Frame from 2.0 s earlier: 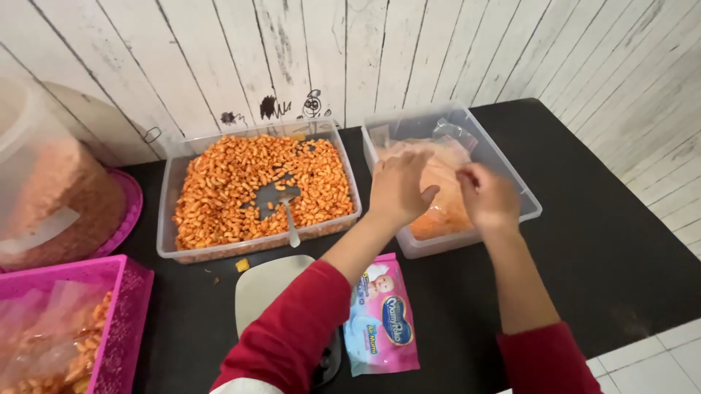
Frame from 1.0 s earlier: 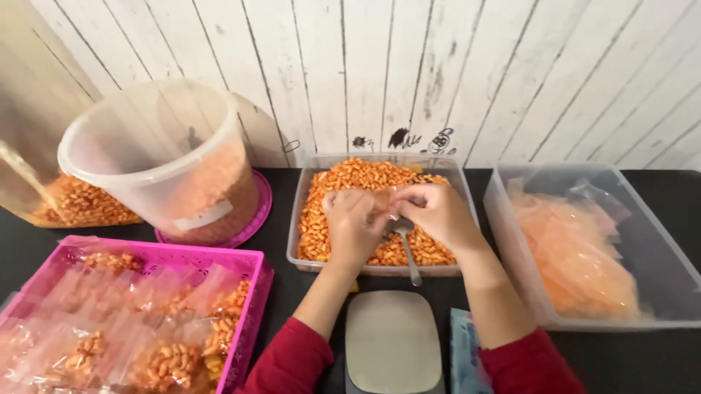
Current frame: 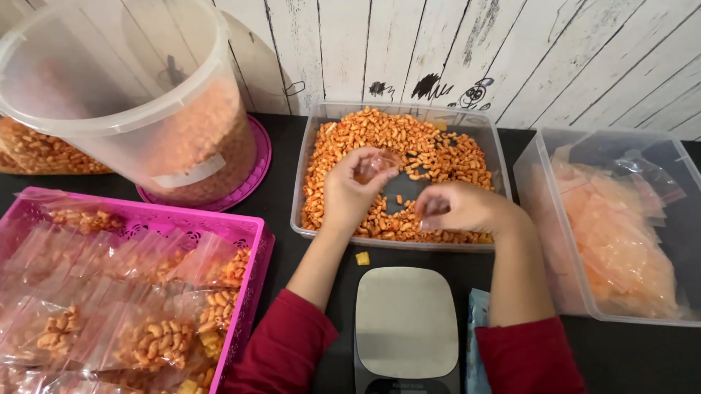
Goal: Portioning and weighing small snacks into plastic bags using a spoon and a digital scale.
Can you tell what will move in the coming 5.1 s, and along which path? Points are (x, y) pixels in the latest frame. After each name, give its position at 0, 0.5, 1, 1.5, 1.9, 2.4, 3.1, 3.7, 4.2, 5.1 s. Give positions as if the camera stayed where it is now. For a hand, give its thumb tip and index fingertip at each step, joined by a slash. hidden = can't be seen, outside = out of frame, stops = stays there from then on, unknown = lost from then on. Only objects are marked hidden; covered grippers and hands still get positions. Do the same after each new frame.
metal spoon: (425, 219) (453, 159) (429, 179) (470, 147) (426, 162) (437, 172) (456, 166) (447, 154) (456, 146) (429, 216)
small clear zip bag: (375, 167) (374, 166) (374, 167) (381, 170) (390, 178) (380, 168) (377, 165) (390, 174) (378, 173) (407, 236)
left hand: (401, 172)/(384, 151) (400, 171)/(383, 153) (402, 169)/(387, 151) (405, 181)/(391, 156) (415, 197)/(401, 155) (405, 177)/(387, 151) (397, 174)/(380, 148) (412, 193)/(395, 155) (395, 171)/(392, 146) (393, 209)/(406, 201)
right hand: (420, 226)/(417, 219) (467, 143)/(463, 145) (430, 171)/(423, 178) (499, 133)/(486, 137) (430, 159)/(424, 159) (453, 162)/(447, 162) (479, 151)/(469, 154) (461, 143)/(449, 148) (474, 151)/(462, 146) (418, 275)/(432, 227)

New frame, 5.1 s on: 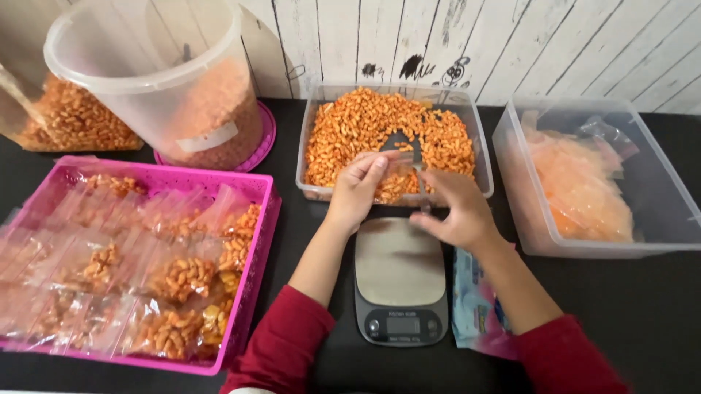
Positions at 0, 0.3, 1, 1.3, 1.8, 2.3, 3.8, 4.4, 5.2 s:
small clear zip bag: (395, 178) (404, 232) (398, 257) (398, 257) (399, 264) (374, 260) hidden hidden hidden
left hand: (383, 157)/(394, 151) (405, 209)/(401, 195) (369, 220)/(365, 208) (373, 222)/(369, 211) (400, 262)/(385, 223) (380, 241)/(375, 232) (275, 251)/(250, 242) (561, 205)/(573, 195) (540, 161)/(540, 136)
right hand: (407, 217)/(416, 172) (421, 209)/(418, 203) (440, 226)/(444, 206) (439, 225)/(443, 209) (408, 252)/(416, 219) (384, 246)/(387, 229) (326, 235)/(322, 230) (616, 194)/(611, 184) (568, 166)/(565, 155)

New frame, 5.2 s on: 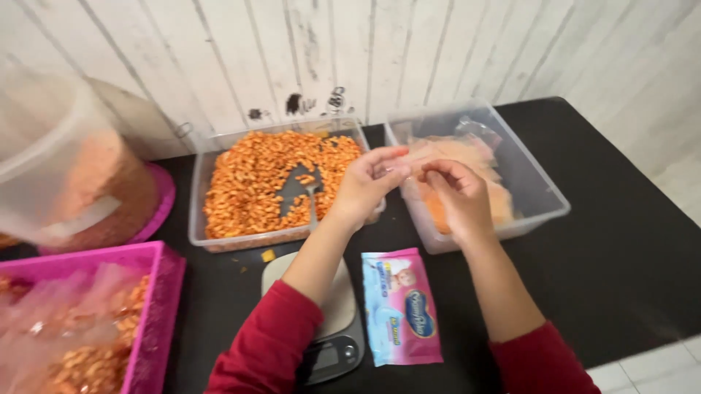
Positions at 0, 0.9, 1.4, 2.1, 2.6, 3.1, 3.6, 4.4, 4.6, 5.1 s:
metal spoon: (312, 205) (312, 205) (312, 205) (296, 172) (303, 180) (327, 138) (277, 157) (314, 182) (327, 166) (306, 144)
small clear zip bag: (412, 173) (258, 169) (270, 178) (245, 169) (244, 169) (260, 170) (260, 179) (257, 174) (258, 173) (264, 174)
left hand: (409, 173)/(405, 149) (268, 169)/(256, 174) (292, 191)/(271, 156) (259, 166)/(246, 154) (264, 166)/(250, 154) (279, 175)/(259, 157) (283, 179)/(267, 159) (275, 173)/(258, 156) (275, 175)/(257, 157) (284, 181)/(262, 154)
right hand: (430, 173)/(425, 164) (269, 157)/(262, 153) (282, 170)/(267, 164) (286, 168)/(296, 178) (300, 174)/(299, 179) (339, 127)/(336, 129) (278, 157)/(277, 157) (310, 176)/(312, 178) (330, 154)/(331, 157) (313, 134)/(310, 137)

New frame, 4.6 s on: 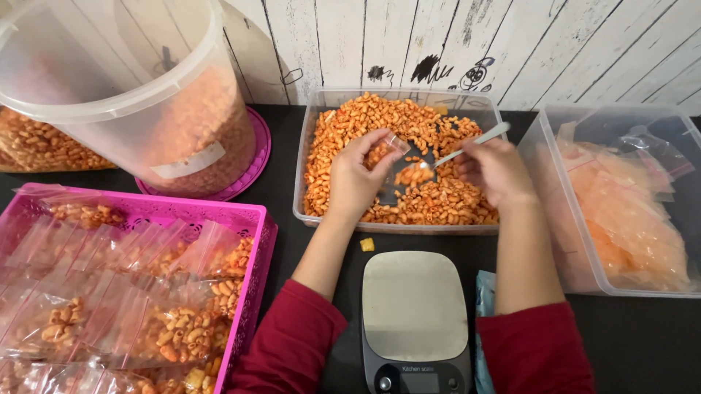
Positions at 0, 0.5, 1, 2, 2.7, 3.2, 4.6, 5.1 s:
metal spoon: (453, 154) (455, 129) (426, 139) (477, 120) (432, 224) (423, 200) stops
small clear zip bag: (384, 151) (392, 154) (391, 157) (381, 173) (389, 180) (423, 278) (406, 301) (207, 342)
left hand: (405, 158)/(388, 131) (413, 166)/(395, 128) (413, 168)/(400, 130) (387, 153)/(383, 116) (397, 155)/(386, 143) (433, 264)/(429, 248) (401, 296)/(399, 269) (222, 355)/(196, 339)
right hand: (464, 142)/(462, 145) (472, 119)/(464, 120) (428, 135)/(421, 137) (495, 115)/(483, 116) (415, 265)/(423, 213) (441, 254)/(441, 246) (426, 289)/(426, 280) (240, 310)/(216, 306)

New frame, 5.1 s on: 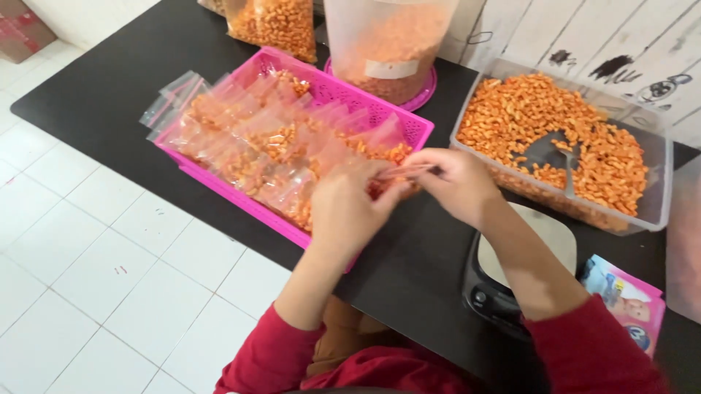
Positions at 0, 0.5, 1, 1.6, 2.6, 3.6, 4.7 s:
small clear zip bag: (391, 183) (351, 185) hidden hidden hidden hidden hidden
small clear zip bag: hidden hidden hidden hidden outside (601, 126) (567, 136)
left hand: (408, 190)/(393, 173) (349, 185)/(336, 187) (437, 172)/(422, 152) outside outside (588, 131)/(571, 126) (581, 161)/(589, 119)
right hand: (417, 175)/(401, 164) (353, 190)/(362, 161) (444, 183)/(441, 178) outside outside (633, 118)/(629, 104) (591, 137)/(575, 128)

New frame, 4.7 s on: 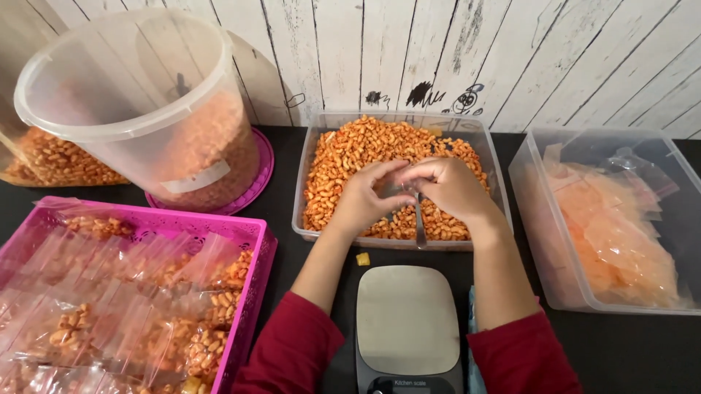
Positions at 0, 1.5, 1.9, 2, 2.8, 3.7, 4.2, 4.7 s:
metal spoon: (419, 219) (455, 175) (447, 175) (460, 163) (468, 142) (473, 157) (451, 146) (423, 176)
small clear zip bag: (396, 187) (378, 166) (381, 168) (383, 170) (384, 171) (386, 173) stops
left hand: (419, 208)/(408, 165) (404, 177)/(378, 146) (412, 186)/(385, 150) (418, 190)/(390, 153) (414, 184)/(394, 156) (418, 189)/(396, 154) (415, 186)/(398, 156) (413, 184)/(394, 156)
right hand: (417, 181)/(400, 178) (456, 164)/(458, 177) (459, 157)/(459, 169) (480, 144)/(479, 158) (493, 128)/(479, 135) (499, 140)/(488, 148) (472, 131)/(463, 136) (435, 162)/(431, 168)

